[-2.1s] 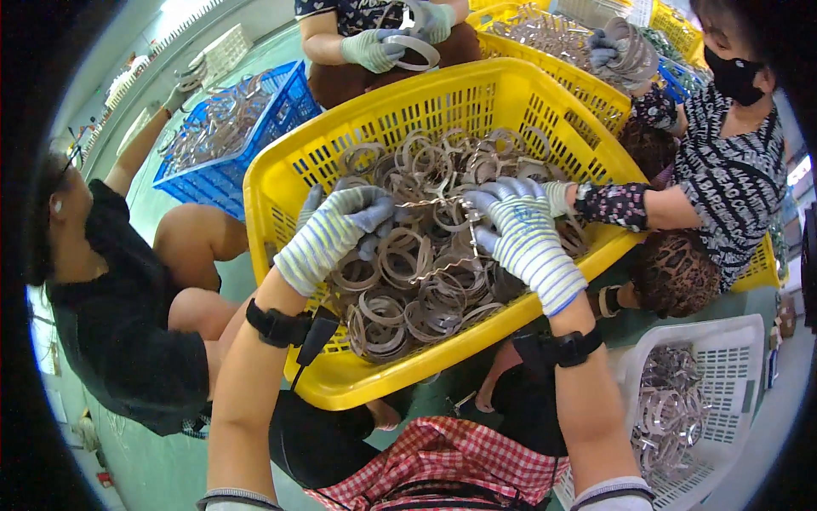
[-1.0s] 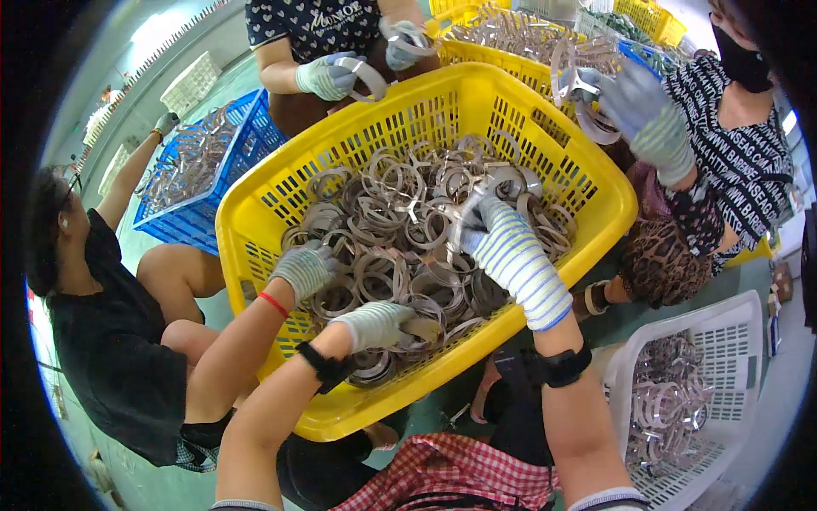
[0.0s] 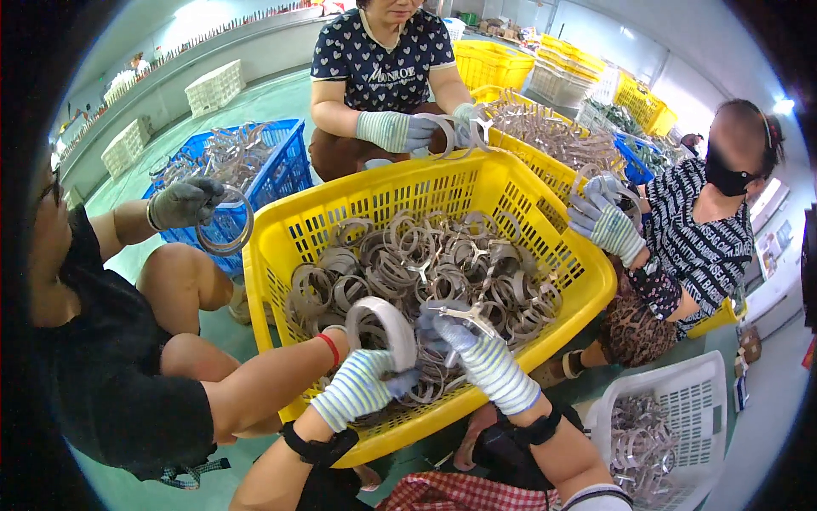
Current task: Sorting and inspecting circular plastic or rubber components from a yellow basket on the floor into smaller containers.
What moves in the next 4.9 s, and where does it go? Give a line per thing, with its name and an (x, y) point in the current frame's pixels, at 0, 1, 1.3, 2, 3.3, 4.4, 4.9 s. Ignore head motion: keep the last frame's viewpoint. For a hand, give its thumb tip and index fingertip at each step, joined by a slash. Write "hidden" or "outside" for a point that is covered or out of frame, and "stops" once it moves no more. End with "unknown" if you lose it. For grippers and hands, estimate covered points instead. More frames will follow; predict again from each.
three-pronged metal wire rack: (470, 314) (454, 317) (467, 312) (502, 263) (451, 367) (494, 321) (465, 333)
bunch of grey rings: (382, 335) (311, 318) (309, 316) (376, 368) (342, 328) (327, 319) (305, 295)
grey ring: hidden hidden hidden hidden hidden (426, 326) (356, 298)
left hand: (412, 385)/(412, 369) (370, 337)/(375, 331) (340, 314)/(349, 303) (436, 407)/(448, 400) (363, 319)/(370, 321) (391, 352)/(396, 333) (325, 300)/(338, 299)
right hand: (440, 322)/(427, 318) (437, 335)/(434, 326) (443, 333)/(445, 323) (510, 264)/(493, 282) (463, 373)/(441, 382) (469, 314)/(454, 311) (450, 356)/(446, 336)

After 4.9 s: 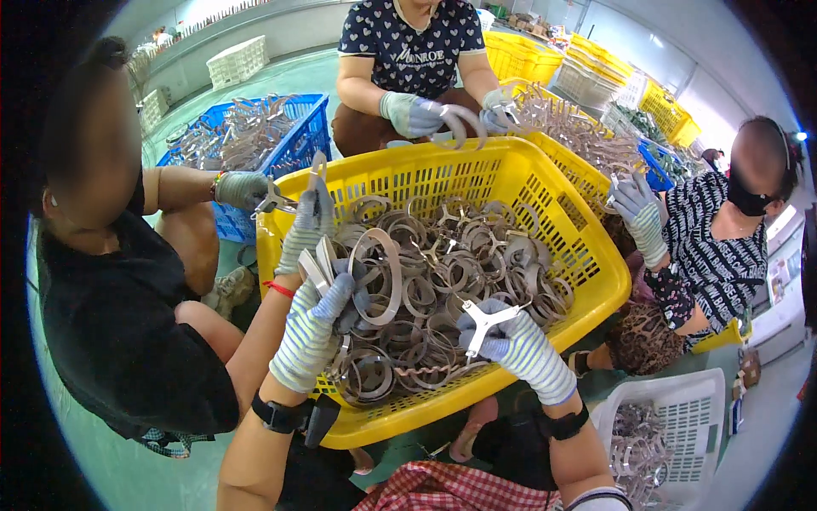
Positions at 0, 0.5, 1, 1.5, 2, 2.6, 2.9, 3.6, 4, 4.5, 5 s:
three-pronged metal wire rack: (484, 322) (458, 333) (478, 335) (480, 322) (478, 298) (456, 314) (443, 309) (446, 298) (433, 318) (436, 324) (438, 312)
bunch of grey rings: (322, 268) (320, 270) (348, 285) (342, 275) (367, 297) (351, 276) (368, 283) (294, 290) (315, 287) (323, 299) (321, 289)
grey ring: (375, 276) (390, 294) (416, 297) (420, 292) (449, 260) (438, 264) (435, 278) (425, 265) (419, 271) (432, 290) (424, 280)
left hand: (342, 275)/(355, 275) (356, 296)/(364, 289) (389, 378)/(382, 327) (391, 344)/(382, 310) (409, 344)/(397, 283) (416, 339)/(383, 267) (409, 336)/(395, 297) (356, 291)/(352, 250) (399, 337)/(362, 253) (403, 335)/(386, 290) (400, 332)/(374, 267)
right hand: (467, 344)/(463, 323) (466, 355)/(460, 349) (492, 326)/(483, 337) (492, 318)/(486, 329) (483, 302)/(475, 310) (487, 312)/(439, 341) (449, 320)/(435, 330) (460, 312)/(445, 321) (450, 330)/(421, 343) (443, 331)/(423, 342) (462, 323)/(426, 340)

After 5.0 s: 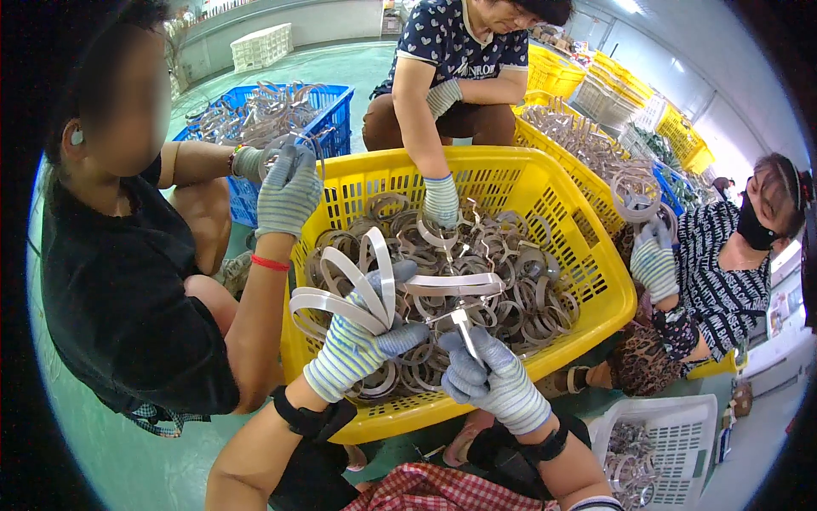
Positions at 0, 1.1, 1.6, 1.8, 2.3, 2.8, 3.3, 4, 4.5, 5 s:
three-pronged metal wire rack: (460, 317) (488, 342) (518, 315) (477, 318) (469, 321) (473, 321) (488, 298) (478, 318) (476, 320) (479, 325)
bunch of grey rings: (345, 284) (379, 322) (330, 299) (301, 282) (301, 282) (308, 289) (335, 302) (328, 304) (324, 318) (327, 320)
grey ring: (449, 285) (511, 322) (537, 300) (472, 311) (464, 313) (476, 312) (495, 296) (475, 316) (470, 322) (476, 327)
grey ring: hidden (436, 311) (445, 303) (394, 253) (397, 263) (418, 276) (453, 265) (453, 280) (452, 282) (467, 292)
left hand: (419, 334)/(400, 267) (433, 370)/(445, 356) (417, 334)/(421, 316) (357, 260)/(368, 256) (369, 275)/(378, 268) (403, 322)/(400, 292) (418, 347)/(427, 300) (412, 322)/(416, 291) (415, 319)/(403, 267) (408, 327)/(408, 289)
right hand: (482, 330)/(445, 344) (463, 343)/(454, 337) (492, 315)/(484, 314) (479, 330)/(480, 315) (485, 334)/(487, 306) (489, 327)/(489, 309) (507, 313)/(506, 298) (501, 315)/(473, 341) (478, 336)/(471, 350) (491, 341)/(468, 350)

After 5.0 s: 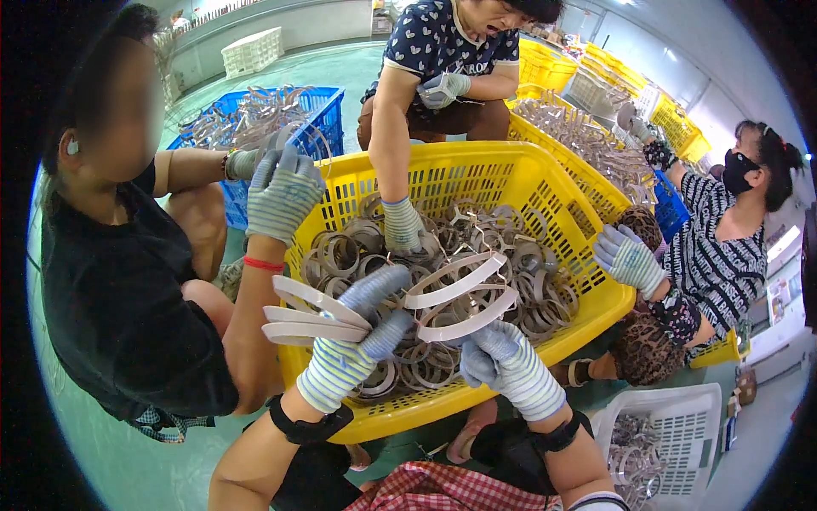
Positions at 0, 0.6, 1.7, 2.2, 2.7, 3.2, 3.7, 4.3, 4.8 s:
three-pronged metal wire rack: (470, 313) (503, 352) (469, 333) (464, 314) (480, 309) (474, 310) (694, 390) (636, 420) hidden
bunch of grey rings: (315, 313) (396, 355) (288, 331) (287, 335) (300, 345) (305, 332) hidden hidden (293, 316)
grey ring: (467, 316) (494, 363) (467, 328) (468, 309) (483, 315) (474, 308) (690, 412) hidden hidden
grey ring: (456, 280) (507, 325) (438, 312) (441, 292) (459, 290) (448, 285) (689, 385) hidden hidden
grey ring: hidden hidden (401, 276) (404, 268) (436, 266) (425, 261) (687, 362) hidden hidden
left hand: (397, 317)/(396, 279) (455, 399)/(469, 382) (368, 289)/(379, 282) (381, 310)/(385, 281) (374, 297)/(373, 249) (388, 305)/(390, 289) (325, 259)/(332, 236) (354, 281)/(359, 254) (363, 260)/(372, 250)
right hand: (482, 329)/(460, 339) (470, 370)/(459, 346) (474, 352)/(475, 324) (474, 334)/(476, 309) (493, 324)/(479, 317) (491, 321)/(477, 322) (700, 402)/(693, 387) (617, 420)/(622, 414) (711, 357)/(693, 336)

